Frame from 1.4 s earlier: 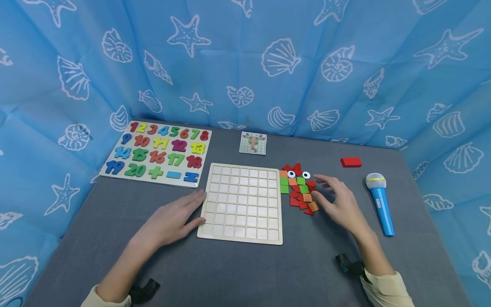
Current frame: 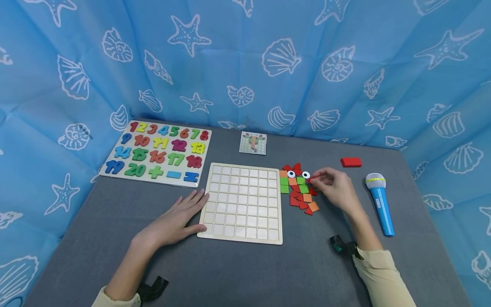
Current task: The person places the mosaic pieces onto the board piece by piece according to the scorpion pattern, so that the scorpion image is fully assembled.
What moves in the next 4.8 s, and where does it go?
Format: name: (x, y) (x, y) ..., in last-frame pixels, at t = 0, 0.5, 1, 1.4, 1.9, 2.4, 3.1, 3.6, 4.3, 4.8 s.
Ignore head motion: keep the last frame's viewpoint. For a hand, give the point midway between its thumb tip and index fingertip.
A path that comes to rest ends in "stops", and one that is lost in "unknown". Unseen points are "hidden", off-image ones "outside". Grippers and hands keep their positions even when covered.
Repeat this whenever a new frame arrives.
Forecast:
red quarter-circle tile: (313, 179) (285, 184) (274, 185) stops
green square tile: (301, 181) (301, 181) (301, 181) (301, 181) (301, 181) (301, 181) (301, 181) (301, 181) (302, 182) (286, 181)
right hand: (316, 180) (291, 185) (280, 182) (277, 181) (280, 181) (298, 176) (308, 173) (305, 179) (307, 182) (293, 180)

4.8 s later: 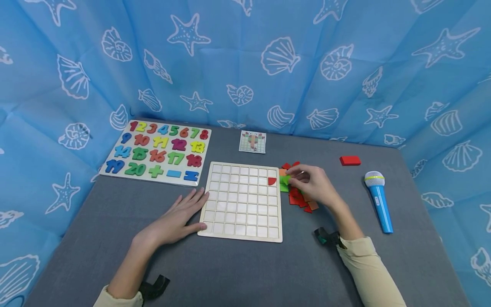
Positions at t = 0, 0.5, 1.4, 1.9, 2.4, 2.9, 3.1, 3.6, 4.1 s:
green square tile: (285, 180) (267, 179) (263, 181) stops
red quarter-circle tile: (296, 164) (296, 164) (296, 164) (296, 164) (296, 164) (297, 164) (297, 164) (291, 163) (271, 169)
right hand: (292, 178) (274, 179) (268, 183) (282, 173) (304, 163) (304, 165) (305, 164) (298, 164) (278, 168)

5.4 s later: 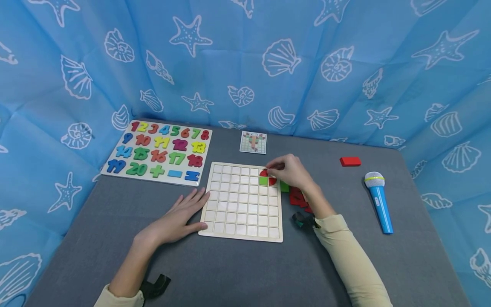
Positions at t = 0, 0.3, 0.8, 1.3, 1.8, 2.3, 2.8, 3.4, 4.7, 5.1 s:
round white eye tile: hidden hidden hidden (306, 174) (308, 177) (293, 173) (268, 173) (255, 171) stops
right hand: (272, 170) (281, 169) (304, 170) (309, 176) (310, 177) (299, 174) (273, 174) (258, 172) (271, 172) (291, 173)

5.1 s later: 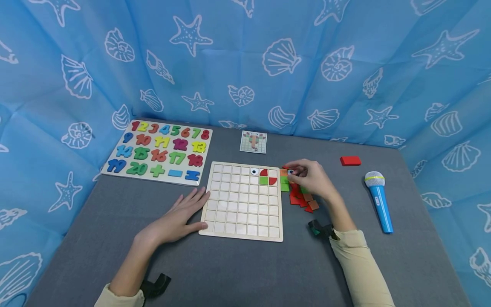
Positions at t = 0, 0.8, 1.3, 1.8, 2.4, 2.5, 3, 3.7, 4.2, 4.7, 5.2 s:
red quarter-circle tile: hidden (299, 170) (300, 169) (278, 175) (258, 178) (257, 178) stops
right hand: (292, 172) (302, 171) (304, 169) (284, 175) (264, 178) (262, 178) (259, 179) (270, 170) (273, 171) (291, 170) (298, 178)

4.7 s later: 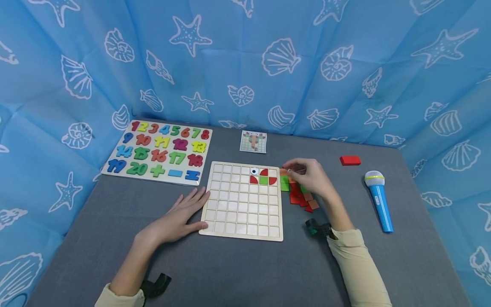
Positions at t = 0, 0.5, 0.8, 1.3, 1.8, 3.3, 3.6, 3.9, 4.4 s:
orange square tile: (292, 179) (292, 179) (292, 180) (295, 179) (278, 177) (245, 178) stops
right hand: (291, 170) (298, 178) (298, 179) (298, 178) (283, 178) (250, 181) (262, 178) (278, 172) (291, 165)

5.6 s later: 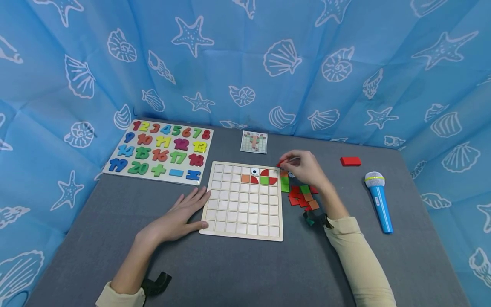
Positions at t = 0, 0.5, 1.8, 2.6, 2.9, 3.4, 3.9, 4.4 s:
red quarter-circle tile: (280, 163) (261, 169) (235, 178) stops
right hand: (286, 163) (266, 171) (239, 177) (244, 177) (259, 174) (286, 176) (290, 180) (290, 181)

